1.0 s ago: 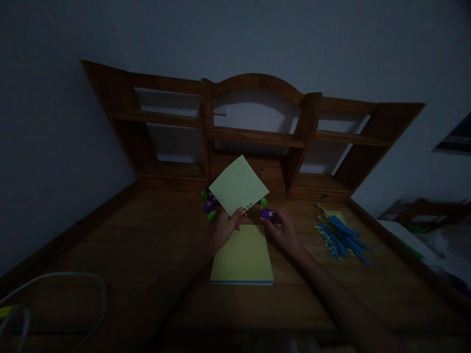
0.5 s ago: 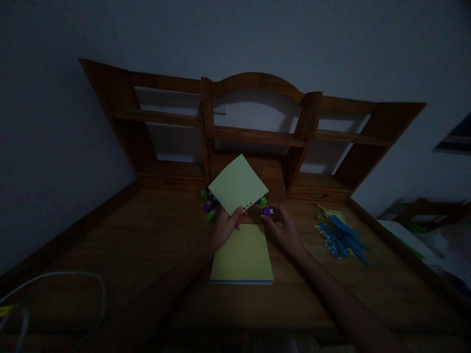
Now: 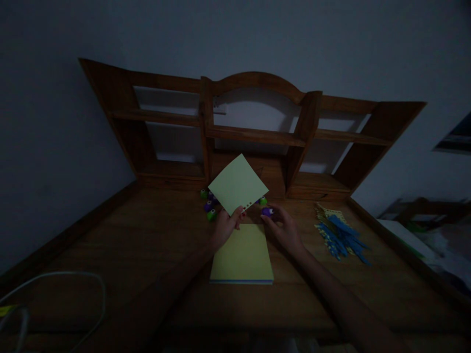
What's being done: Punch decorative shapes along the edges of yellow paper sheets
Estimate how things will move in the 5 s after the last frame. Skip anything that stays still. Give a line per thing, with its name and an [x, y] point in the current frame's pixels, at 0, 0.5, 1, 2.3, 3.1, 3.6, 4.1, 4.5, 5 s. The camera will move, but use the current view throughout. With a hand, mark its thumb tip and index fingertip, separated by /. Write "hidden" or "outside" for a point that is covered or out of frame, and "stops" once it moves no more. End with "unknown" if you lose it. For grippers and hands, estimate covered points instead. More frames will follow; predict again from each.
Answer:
yellow paper sheet with punched edge: [238, 185] [238, 185] [238, 185] [221, 184] [221, 184] [222, 183] [219, 182] [201, 181] [183, 183]
left hand: [241, 207]/[243, 216] [242, 207]/[243, 216] [241, 207]/[243, 217] [234, 203]/[236, 212] [234, 202]/[237, 210] [234, 202]/[236, 212] [232, 201]/[234, 212] [221, 197]/[225, 208] [211, 196]/[217, 204]

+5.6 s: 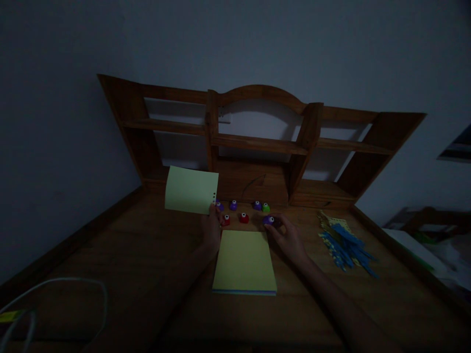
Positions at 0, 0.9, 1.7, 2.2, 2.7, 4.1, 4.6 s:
purple craft punch: [269, 221] [269, 221] [270, 221] [269, 221] [264, 225] [266, 225] [278, 213]
right hand: [269, 226]/[270, 219] [270, 225]/[270, 218] [269, 225]/[270, 218] [269, 226]/[269, 219] [267, 231]/[262, 220] [267, 229]/[265, 223] [278, 218]/[280, 211]

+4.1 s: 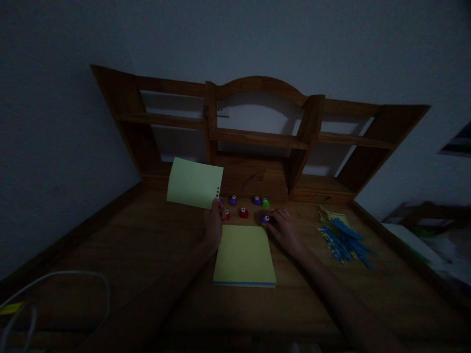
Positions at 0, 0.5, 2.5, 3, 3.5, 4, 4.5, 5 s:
purple craft punch: [266, 220] [277, 207] [284, 207] [282, 208] [279, 208] [277, 209] [276, 209] [269, 213]
right hand: [266, 223]/[265, 217] [278, 212]/[279, 205] [285, 209]/[285, 205] [280, 211]/[283, 204] [278, 212]/[281, 204] [275, 214]/[279, 205] [273, 215]/[277, 207] [269, 218]/[270, 210]

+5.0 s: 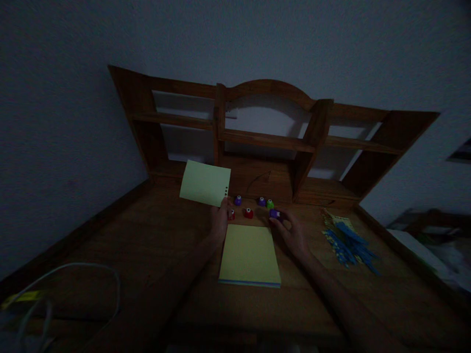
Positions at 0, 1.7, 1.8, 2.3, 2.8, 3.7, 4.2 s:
yellow paper sheet with punched edge: [205, 183] [233, 185] [234, 183] [246, 190] [248, 191] [255, 195] [257, 197]
purple craft punch: [274, 214] [265, 218] [265, 218] [265, 218] [265, 218] hidden hidden
purple craft punch: [261, 202] [261, 202] [261, 202] [267, 197] [272, 191] [275, 220] [275, 220]
left hand: [228, 199]/[231, 206] [244, 204]/[245, 216] [242, 204]/[244, 217] [241, 203]/[248, 220] [244, 202]/[248, 219] [258, 216]/[254, 228] [259, 217]/[256, 229]

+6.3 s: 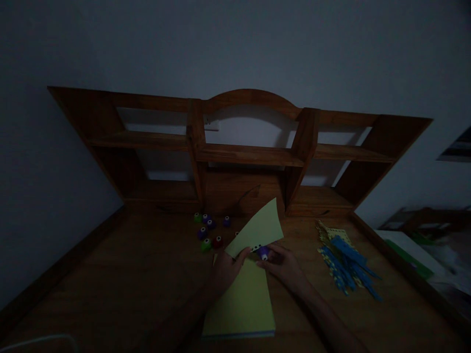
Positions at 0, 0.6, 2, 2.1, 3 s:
left hand: [247, 249]/[245, 251] [249, 251]/[248, 252] [250, 252]/[249, 248] [250, 252]/[250, 249] [253, 255]/[250, 265]
right hand: [259, 264]/[261, 252] [269, 253]/[270, 255] [267, 254]/[272, 258] [266, 254]/[272, 260] unknown

